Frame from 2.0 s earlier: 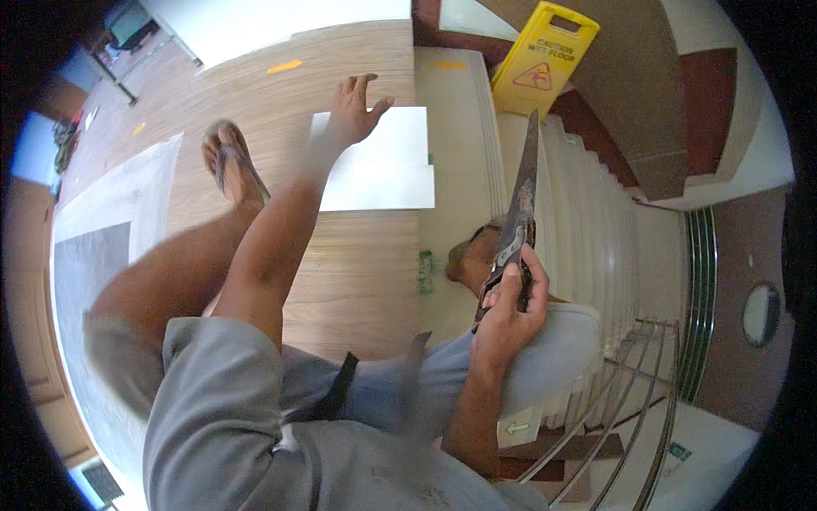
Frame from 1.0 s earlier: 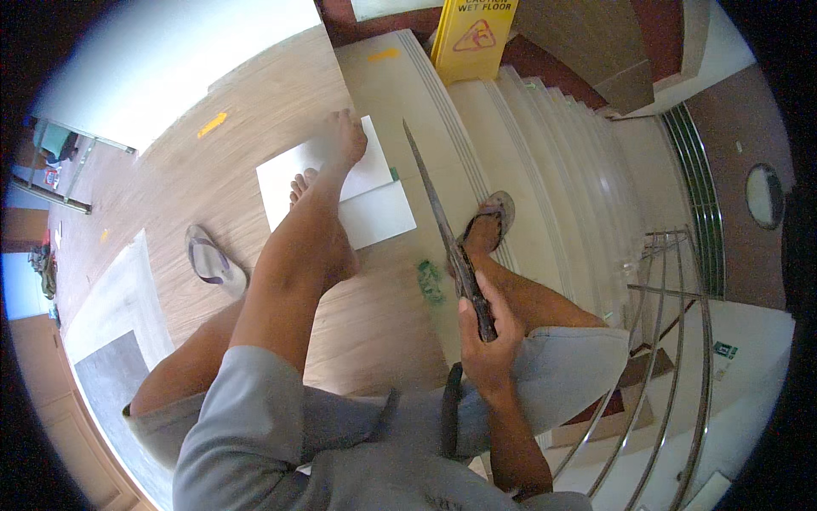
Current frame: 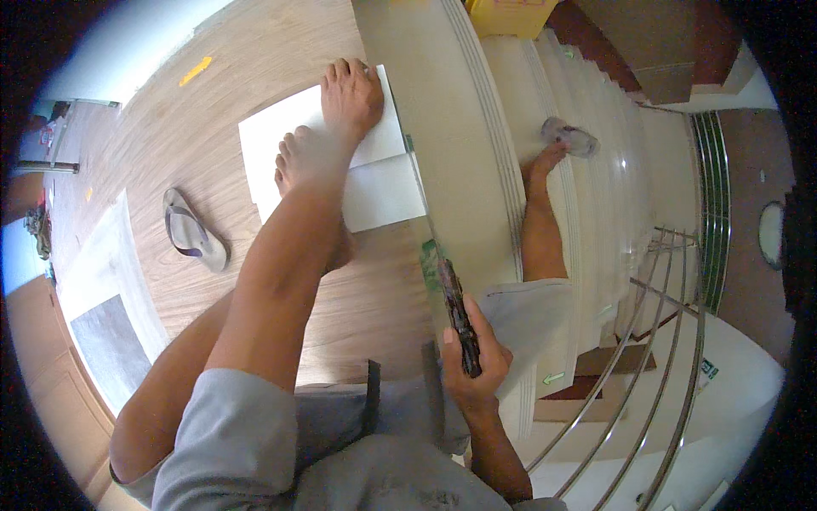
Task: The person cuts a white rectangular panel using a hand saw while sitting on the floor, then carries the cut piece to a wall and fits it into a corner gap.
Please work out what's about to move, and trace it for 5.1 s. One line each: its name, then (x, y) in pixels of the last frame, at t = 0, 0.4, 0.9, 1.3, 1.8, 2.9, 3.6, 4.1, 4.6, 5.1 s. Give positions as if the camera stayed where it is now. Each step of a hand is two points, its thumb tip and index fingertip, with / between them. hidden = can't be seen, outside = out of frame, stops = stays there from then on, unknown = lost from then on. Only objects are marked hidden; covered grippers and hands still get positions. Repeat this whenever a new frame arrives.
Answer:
hand saw: (440, 250) (443, 258) (441, 241) (443, 238) (431, 213) (409, 139) (421, 176) (418, 170) (415, 163) (411, 159)
right hand: (444, 331)/(472, 293) (441, 318)/(461, 280) (457, 324)/(472, 289) (469, 318)/(484, 279) (451, 277)/(467, 237) (424, 181)/(439, 154) (437, 243)/(455, 209) (437, 233)/(452, 198) (430, 225)/(441, 194) (426, 210)/(442, 176)

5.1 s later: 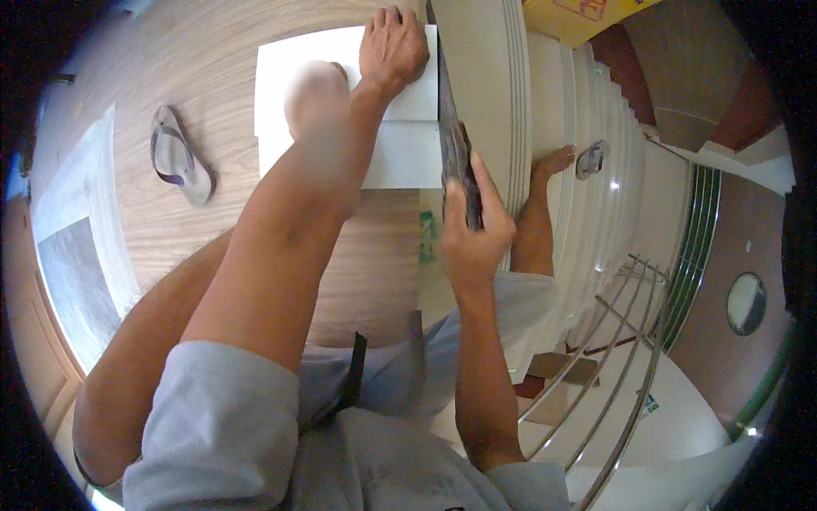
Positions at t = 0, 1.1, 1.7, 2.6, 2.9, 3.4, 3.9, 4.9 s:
hand saw: (452, 130) (459, 185) (456, 188) (451, 143) (443, 99) (435, 105) (446, 128) (455, 134)
left hand: (413, 26)/(405, 21) (413, 26)/(406, 22) (416, 26)/(407, 23) (414, 26)/(406, 20) (415, 28)/(408, 21) (414, 29)/(405, 22) (413, 37)/(406, 31) (383, 90)/(340, 79)
right hand: (455, 188)/(478, 157) (468, 248)/(486, 214) (464, 243)/(484, 213) (457, 210)/(479, 179) (446, 155)/(469, 128) (439, 163)/(461, 132) (456, 180)/(471, 160) (460, 185)/(494, 153)

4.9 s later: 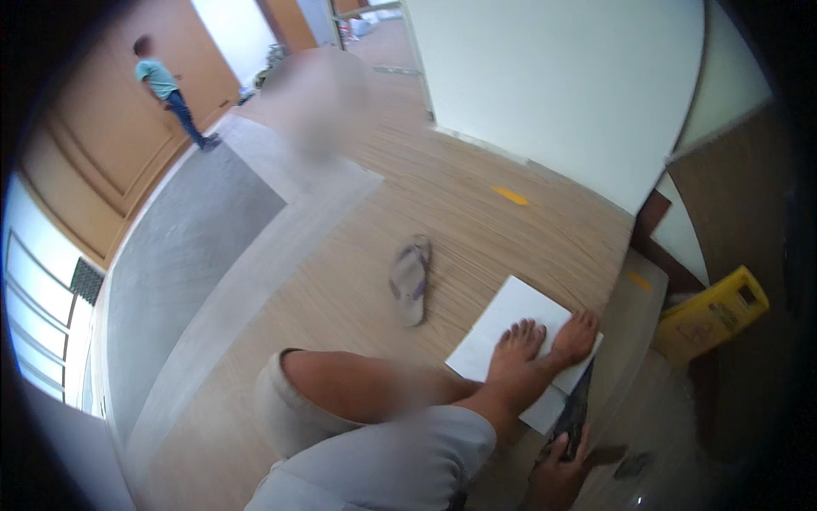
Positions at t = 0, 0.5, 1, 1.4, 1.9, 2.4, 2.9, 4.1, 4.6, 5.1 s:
hand saw: (576, 406) (573, 447) (567, 452) (570, 444) (569, 441) (572, 431) (572, 432) (579, 407) (581, 407) (585, 396)
left hand: (554, 357)/(534, 331) (592, 332)/(589, 326) (594, 331)/(592, 322) (596, 324)/(593, 318) stops
right hand: (561, 435)/(587, 426) (540, 501)/(568, 484) (551, 487)/(579, 467) (549, 485)/(576, 466) (547, 485)/(572, 467) (554, 470)/(579, 452) (555, 470)/(579, 453) (567, 437)/(586, 419) (563, 440)/(583, 422) (571, 423)/(589, 409)

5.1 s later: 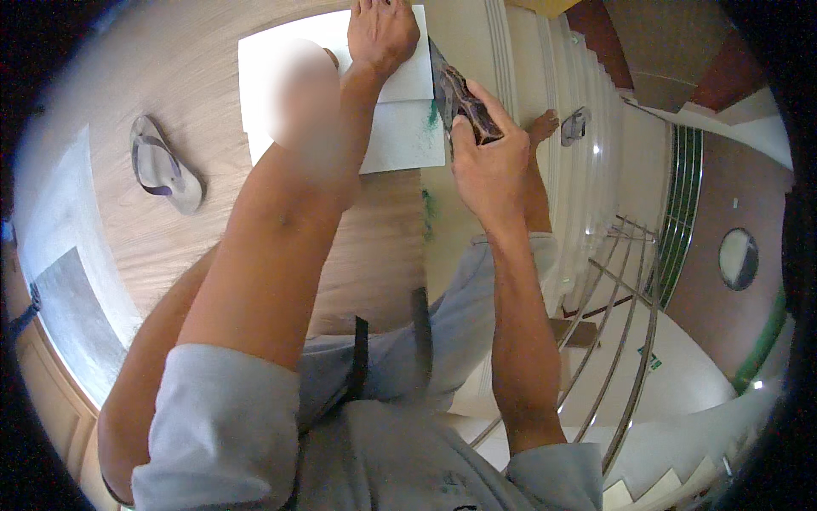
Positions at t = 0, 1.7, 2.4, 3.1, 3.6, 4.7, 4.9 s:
hand saw: (453, 89) (486, 156) (460, 109) (493, 132) (491, 117) (505, 145) (468, 97)
right hand: (462, 135)/(474, 102) (505, 195)/(515, 151) (470, 131)/(479, 104) (525, 178)/(534, 144) (520, 135)/(516, 97) (527, 161)/(523, 125) (494, 124)/(495, 96)

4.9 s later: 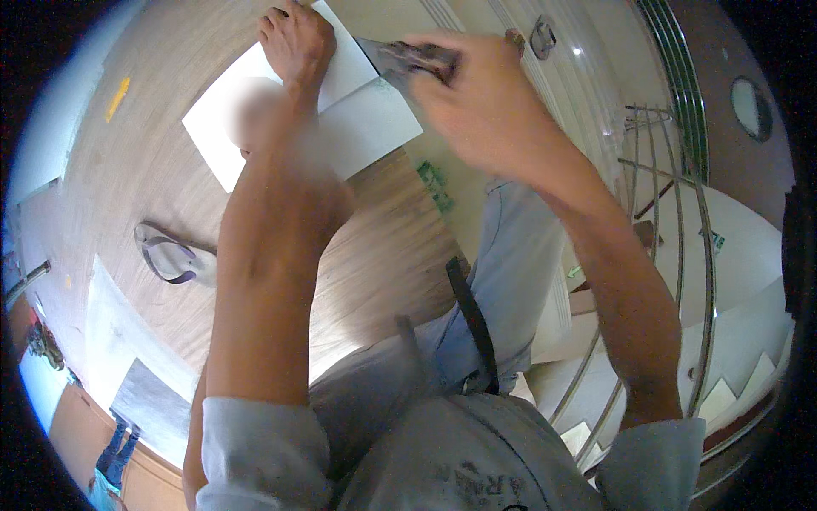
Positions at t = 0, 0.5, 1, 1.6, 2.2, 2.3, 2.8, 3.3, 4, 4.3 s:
hand saw: (396, 61) (390, 59) (429, 91) (465, 159) (516, 214) (503, 213) (514, 199) (465, 142) (441, 108) (452, 124)
white rectangular panel: (304, 112) (303, 110) (303, 110) (283, 110) (284, 109) (282, 107) (284, 111) (286, 108) (252, 50) (270, 47)
left hand: (306, 14)/(291, 13) (303, 13)/(297, 12) (312, 6)/(296, 11) outside outside outside outside outside outside outside
right hand: (434, 73)/(423, 45) (425, 55)/(410, 22) (461, 125)/(453, 83) (483, 253)/(495, 184) (509, 352)/(538, 250) (504, 351)/(530, 250) (502, 322)/(523, 199) (475, 239)/(491, 158) (448, 201)/(469, 130) (448, 234)/(477, 153)

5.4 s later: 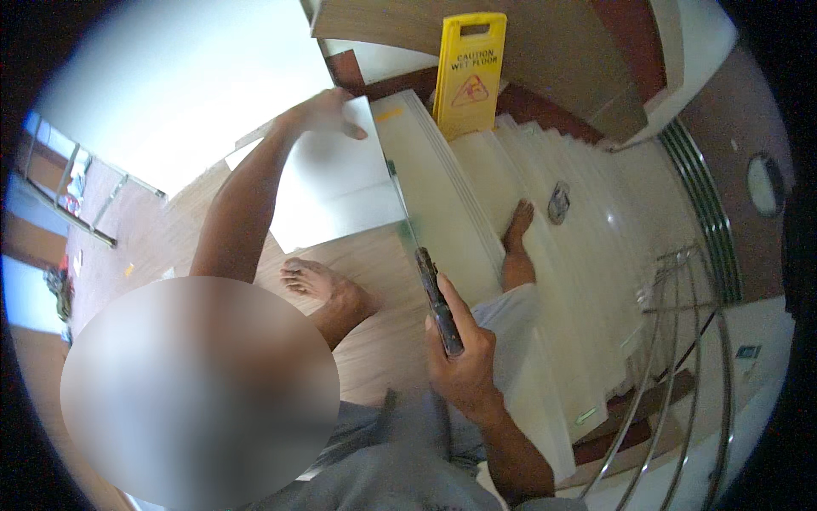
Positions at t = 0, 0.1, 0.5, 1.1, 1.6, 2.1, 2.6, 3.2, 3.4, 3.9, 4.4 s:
hand saw: (421, 255) (429, 252) (431, 234) (410, 212) (418, 213) (426, 225) (421, 210) (438, 244) (401, 153) (405, 172) (436, 237)
white rectangular panel: (325, 176) (331, 181) (350, 215) (350, 216) (348, 220) (346, 220) (347, 222) (346, 222) (345, 218) (352, 221) (351, 223)
left hand: (357, 136)/(357, 98) (369, 141)/(369, 104) (381, 175)/(387, 140) (381, 175)/(383, 144) (375, 176)/(378, 149) (372, 176)/(374, 154) (380, 175)/(377, 152) (371, 173)/(369, 146) (371, 173)/(369, 144) (372, 175)/(371, 145) (370, 170)/(369, 152)
right hand: (429, 321)/(447, 272) (432, 315)/(449, 270) (453, 270)/(463, 240) (429, 220)/(441, 202) (431, 228)/(441, 211) (430, 238)/(441, 219) (436, 201)/(439, 193) (399, 194)/(411, 193) (399, 202)/(418, 189) (393, 192)/(405, 215) (390, 173)/(406, 182)

